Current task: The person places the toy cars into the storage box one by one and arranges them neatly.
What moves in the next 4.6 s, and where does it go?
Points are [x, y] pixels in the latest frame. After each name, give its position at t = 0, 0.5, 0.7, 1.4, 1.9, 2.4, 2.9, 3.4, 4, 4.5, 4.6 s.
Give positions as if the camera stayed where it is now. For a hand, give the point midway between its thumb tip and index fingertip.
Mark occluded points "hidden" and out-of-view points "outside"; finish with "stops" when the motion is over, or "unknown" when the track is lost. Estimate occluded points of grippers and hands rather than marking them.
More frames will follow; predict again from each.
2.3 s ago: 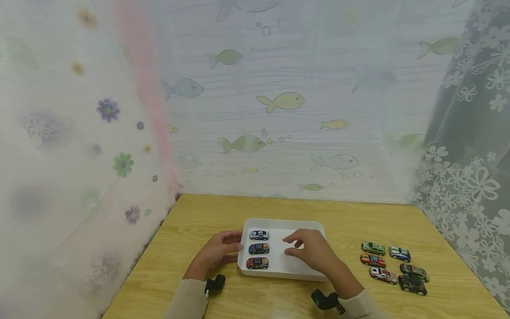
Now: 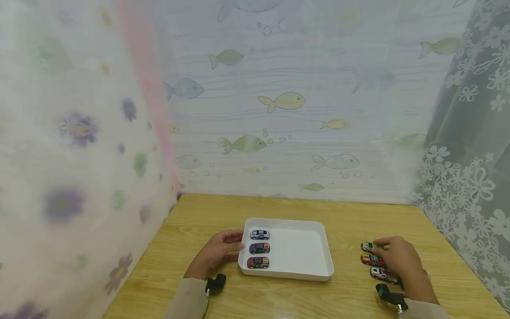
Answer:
green toy car: [372, 247] [363, 247] [360, 245] [346, 242] [341, 237] [330, 229] [317, 229] [307, 233] [300, 236] [295, 237] [294, 237]
right hand: [368, 246] [359, 245] [355, 244] [343, 241] [338, 235] [327, 229] [315, 228] [305, 233] [298, 235] [292, 237] [291, 238]

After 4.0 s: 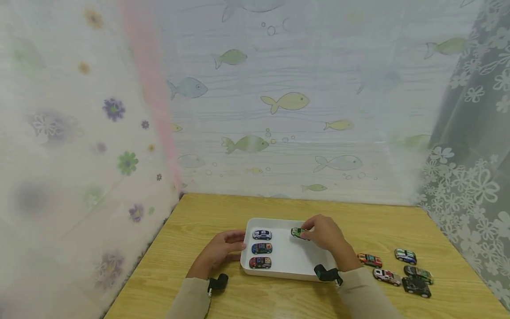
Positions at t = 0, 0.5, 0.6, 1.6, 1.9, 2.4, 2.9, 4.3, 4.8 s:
green toy car: [300, 234] [295, 236] [294, 235] [290, 237] stops
right hand: [299, 233] [293, 235] [292, 236] [288, 237] [286, 237] [286, 236] [286, 233] [317, 231] [341, 236]

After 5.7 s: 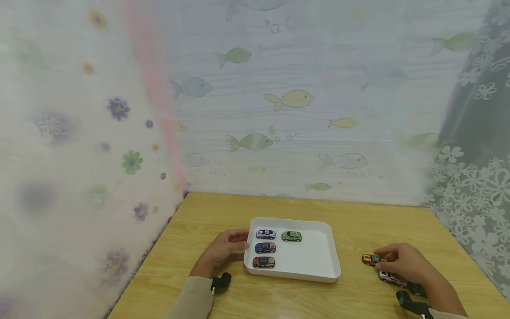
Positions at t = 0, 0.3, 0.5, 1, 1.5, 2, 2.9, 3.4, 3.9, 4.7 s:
red and orange toy car: [374, 260] [374, 260] [372, 260] [370, 260] [367, 259] [366, 258] [363, 257] [359, 255] [355, 246] [333, 235]
right hand: [371, 257] [372, 260] [371, 260] [368, 260] [365, 259] [363, 259] [360, 258] [357, 254] [352, 247] [331, 236]

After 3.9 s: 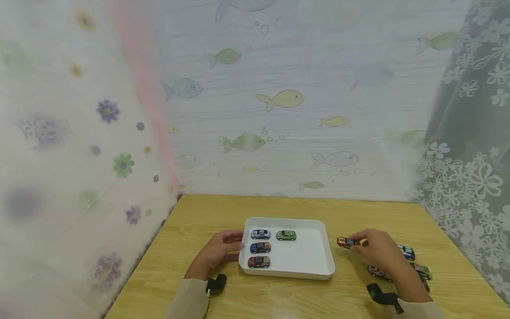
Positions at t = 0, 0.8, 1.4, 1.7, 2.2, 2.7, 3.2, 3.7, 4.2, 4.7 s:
red and orange toy car: [348, 243] [326, 232] [315, 233] [311, 233] [298, 238] [295, 244] [291, 247] [289, 249] stops
right hand: [346, 244] [325, 234] [314, 234] [309, 235] [297, 240] [294, 244] [291, 248] stops

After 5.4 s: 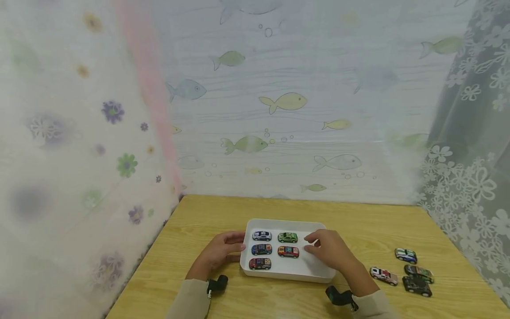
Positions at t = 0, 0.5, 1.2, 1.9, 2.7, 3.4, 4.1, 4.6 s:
white and red toy car: [383, 276] [383, 276] [383, 276] [383, 276] [384, 273] [381, 272] [369, 268] [365, 265]
right hand: [303, 245] [326, 243] [356, 255] [376, 270] [380, 277] [377, 274] [366, 271] [362, 269]

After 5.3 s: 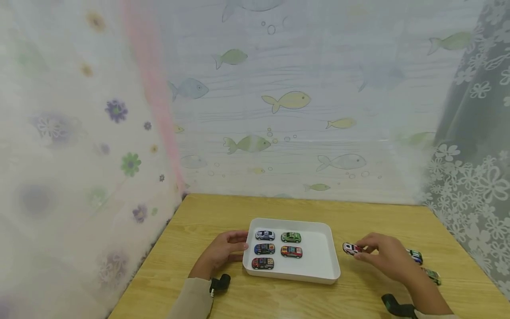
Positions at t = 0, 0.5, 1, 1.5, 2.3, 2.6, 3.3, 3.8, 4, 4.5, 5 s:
white and red toy car: [354, 250] [345, 244] [330, 240] [320, 243] [301, 255] [296, 262] [292, 267] stops
right hand: [350, 252] [342, 244] [328, 242] [318, 244] [300, 255] [294, 261] [292, 267] [292, 268] [292, 266] [303, 253] [327, 247]

